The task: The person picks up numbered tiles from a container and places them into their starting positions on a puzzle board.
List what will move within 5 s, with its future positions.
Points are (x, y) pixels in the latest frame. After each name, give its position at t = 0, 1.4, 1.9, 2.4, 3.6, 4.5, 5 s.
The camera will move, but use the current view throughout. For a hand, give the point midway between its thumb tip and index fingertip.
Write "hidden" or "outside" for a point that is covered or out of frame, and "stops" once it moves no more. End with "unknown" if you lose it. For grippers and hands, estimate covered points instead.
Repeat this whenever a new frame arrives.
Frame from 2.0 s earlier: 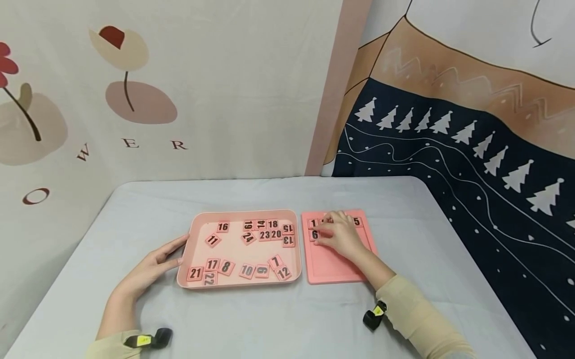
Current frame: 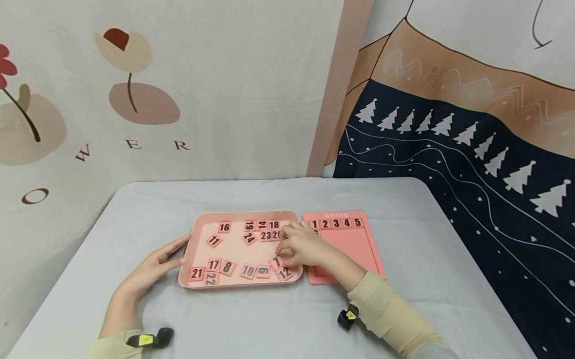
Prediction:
pink number 7 tile: (278, 262) (280, 262) (283, 252) (312, 239) (327, 234) stops
right hand: (271, 261) (273, 262) (277, 253) (305, 240) (320, 234) (249, 257) (223, 269)

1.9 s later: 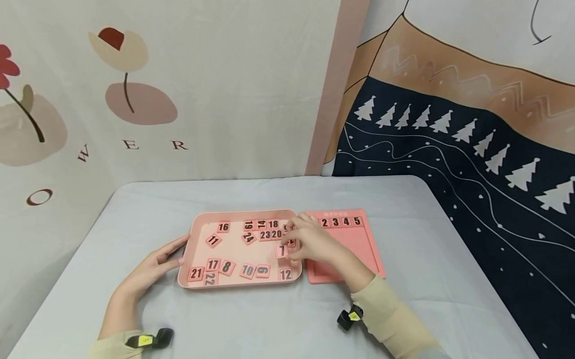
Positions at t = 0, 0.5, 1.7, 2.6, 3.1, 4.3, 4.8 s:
pink number 7 tile: (282, 251) (311, 238) (326, 233) stops
pink number 8 tile: (226, 267) (226, 267) (226, 267) (226, 267) (227, 267) (240, 258) (262, 249)
right hand: (276, 253) (304, 239) (319, 233) (248, 256) (222, 269) (233, 261) (255, 252)

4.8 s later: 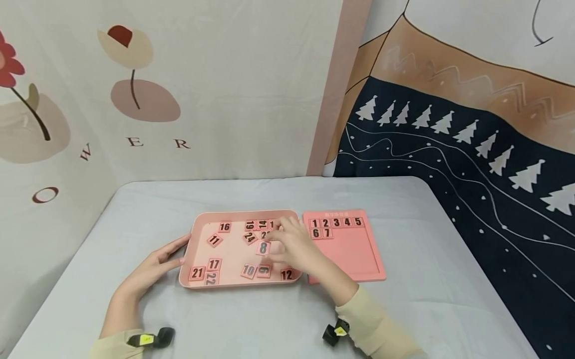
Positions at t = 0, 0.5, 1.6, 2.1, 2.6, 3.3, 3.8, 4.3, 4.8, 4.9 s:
pink number 8 tile: (263, 248) (297, 241) (340, 233) stops
pink number 9 tile: (264, 270) (264, 270) (264, 270) (264, 270) (264, 270) (264, 270) (264, 270) (264, 271) (269, 262) (275, 260)
right hand: (257, 251) (290, 244) (333, 235) (332, 234) (312, 235) (265, 261) (255, 272) (256, 274) (261, 264) (267, 262)

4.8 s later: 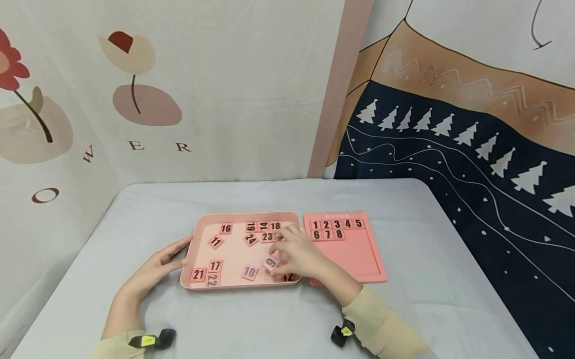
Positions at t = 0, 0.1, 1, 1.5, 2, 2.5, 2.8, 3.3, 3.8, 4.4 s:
pink number 9 tile: (270, 263) (276, 261) (340, 237) (351, 235) stops
right hand: (263, 266) (268, 263) (331, 239) (343, 237) (344, 237) (334, 231) (305, 239) (265, 260) (245, 272) (247, 273)

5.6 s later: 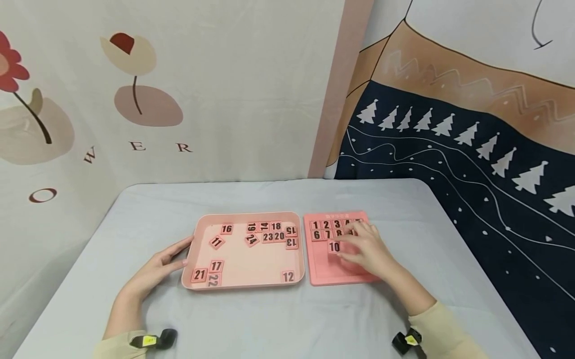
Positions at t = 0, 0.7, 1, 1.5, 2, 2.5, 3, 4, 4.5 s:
pink number 10 tile: (334, 247) (363, 236) stops
right hand: (329, 249) (358, 238) (357, 235) (340, 230) (285, 241) (230, 251) (211, 245) (210, 248) (207, 242)

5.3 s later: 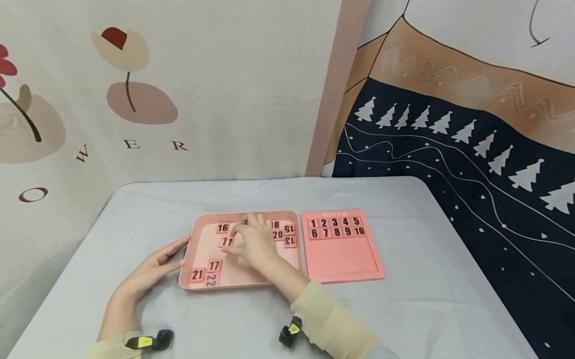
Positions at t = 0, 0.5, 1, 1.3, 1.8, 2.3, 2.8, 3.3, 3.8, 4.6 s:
pink number 11 tile: (226, 242) (273, 240) (315, 236) (318, 244) (317, 245) (316, 245) hidden hidden hidden hidden
pink number 12 tile: (287, 275) (287, 275) (287, 275) (287, 275) (287, 275) (287, 275) (287, 275) (287, 276) (285, 269) (290, 256)
right hand: (218, 245) (264, 242) (307, 237) (311, 245) (309, 246) (306, 247) (285, 259) (279, 275) (276, 273) (280, 258)

